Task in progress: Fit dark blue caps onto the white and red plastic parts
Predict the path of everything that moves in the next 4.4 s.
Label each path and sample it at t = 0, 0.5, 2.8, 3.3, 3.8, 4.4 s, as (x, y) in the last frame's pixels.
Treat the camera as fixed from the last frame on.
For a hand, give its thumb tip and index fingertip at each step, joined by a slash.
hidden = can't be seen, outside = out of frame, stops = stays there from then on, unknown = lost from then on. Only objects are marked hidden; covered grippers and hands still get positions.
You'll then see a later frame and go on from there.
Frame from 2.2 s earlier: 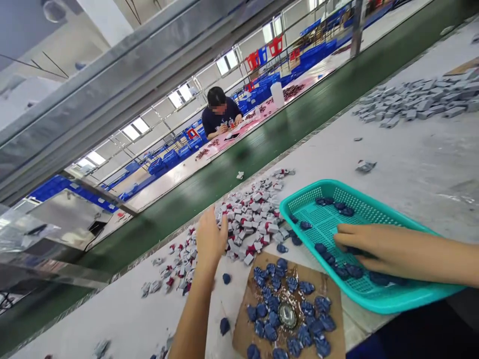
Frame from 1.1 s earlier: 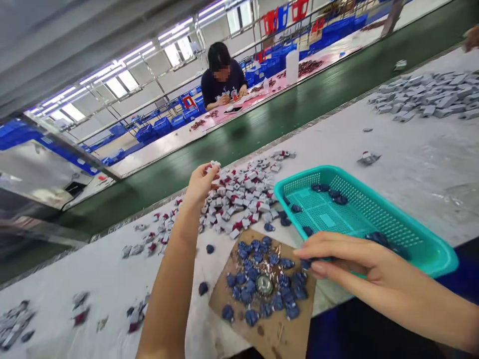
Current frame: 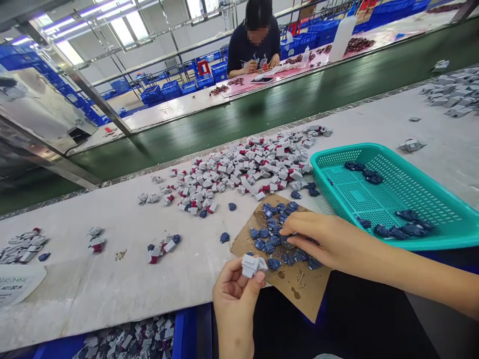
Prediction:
white plastic part: (253, 265) (276, 276) hidden hidden hidden hidden
white and red plastic part: hidden hidden (223, 214) (207, 222) (196, 263) (239, 269)
dark blue cap: hidden hidden (352, 209) (327, 219) (298, 230) hidden
left hand: (266, 267)/(252, 260) (294, 276)/(275, 269) (224, 221)/(224, 209) (211, 230)/(207, 214) (195, 265)/(190, 252) (239, 267)/(233, 251)
right hand: (290, 239)/(286, 246) (293, 266)/(294, 273) (358, 205)/(363, 214) unknown

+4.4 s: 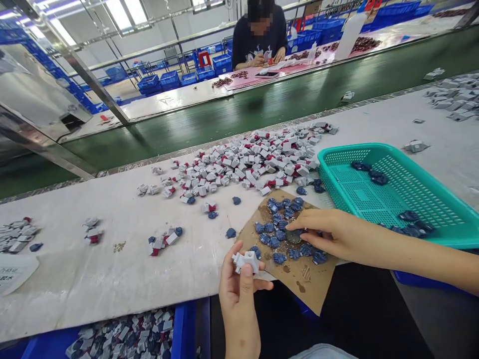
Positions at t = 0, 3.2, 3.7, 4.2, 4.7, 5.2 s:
white plastic part: hidden (304, 101) (277, 106) (270, 100) (230, 277) (280, 270)
dark blue cap: hidden hidden hidden (355, 223) (325, 232) (300, 238)
right hand: (303, 231)/(286, 233) (369, 219)/(357, 217) unknown

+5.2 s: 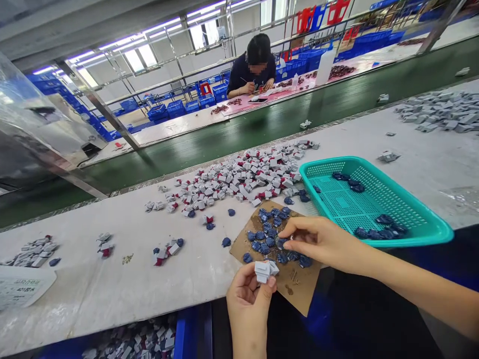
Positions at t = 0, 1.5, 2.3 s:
white plastic part: (265, 270) (275, 266) hidden
dark blue cap: (283, 242) (293, 266) hidden
left hand: (277, 270)/(265, 264) (275, 253)/(282, 265) (299, 263)/(307, 255)
right hand: (282, 243)/(282, 244) (285, 244)/(286, 253) (270, 218)/(275, 261)

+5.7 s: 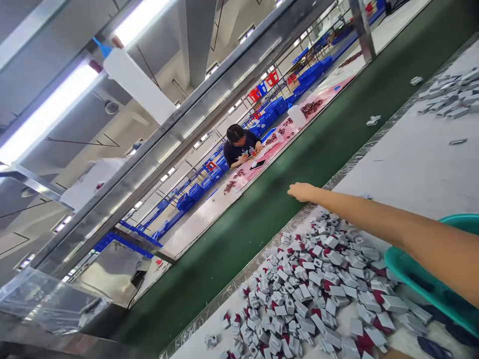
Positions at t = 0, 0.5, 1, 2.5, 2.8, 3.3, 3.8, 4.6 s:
right hand: (288, 204)/(287, 199) (384, 261)/(367, 245) outside outside outside unknown

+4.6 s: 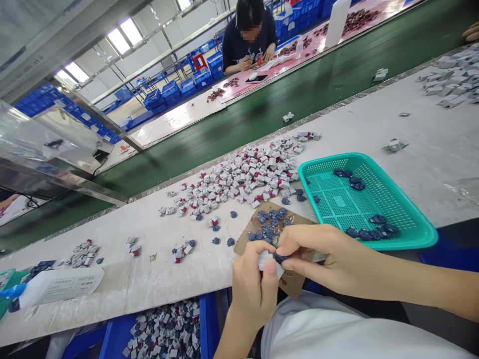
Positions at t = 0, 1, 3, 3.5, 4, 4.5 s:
white and red plastic part: (288, 118) (288, 118) (236, 143) (208, 218) (234, 254) (234, 256)
dark blue cap: hidden hidden (327, 188) (280, 239) (273, 238) hidden
left hand: (269, 259)/(277, 252) (253, 253)/(268, 251) (239, 132)/(236, 133) (213, 214)/(210, 216) (243, 251)/(237, 253) (242, 256)/(235, 252)
right hand: (285, 260)/(289, 264) (277, 263)/(280, 256) (326, 188)/(316, 189) (285, 238)/(279, 242) (278, 238)/(268, 236) (277, 240)/(275, 247)

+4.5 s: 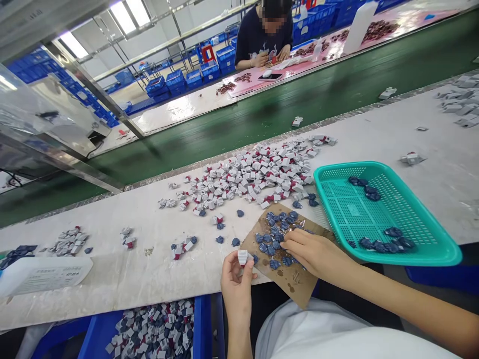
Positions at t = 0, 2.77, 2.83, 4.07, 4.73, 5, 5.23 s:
white and red plastic part: (297, 122) (237, 119) (226, 123) (234, 248) (262, 258) (270, 261) (271, 261)
dark blue cap: hidden (339, 187) (339, 191) hidden (288, 250) (290, 259) (288, 262)
left hand: (251, 258)/(242, 253) (235, 125)/(233, 128) (227, 134)/(225, 138) (241, 246)/(234, 238) (273, 259)/(259, 244) (287, 266)/(269, 250) (291, 268)/(274, 251)
right hand: (289, 245)/(284, 251) (331, 188)/(325, 191) (330, 194)/(319, 195) (298, 248)/(287, 253) (289, 251)/(282, 247) (293, 257)/(291, 258) (296, 259)/(297, 264)

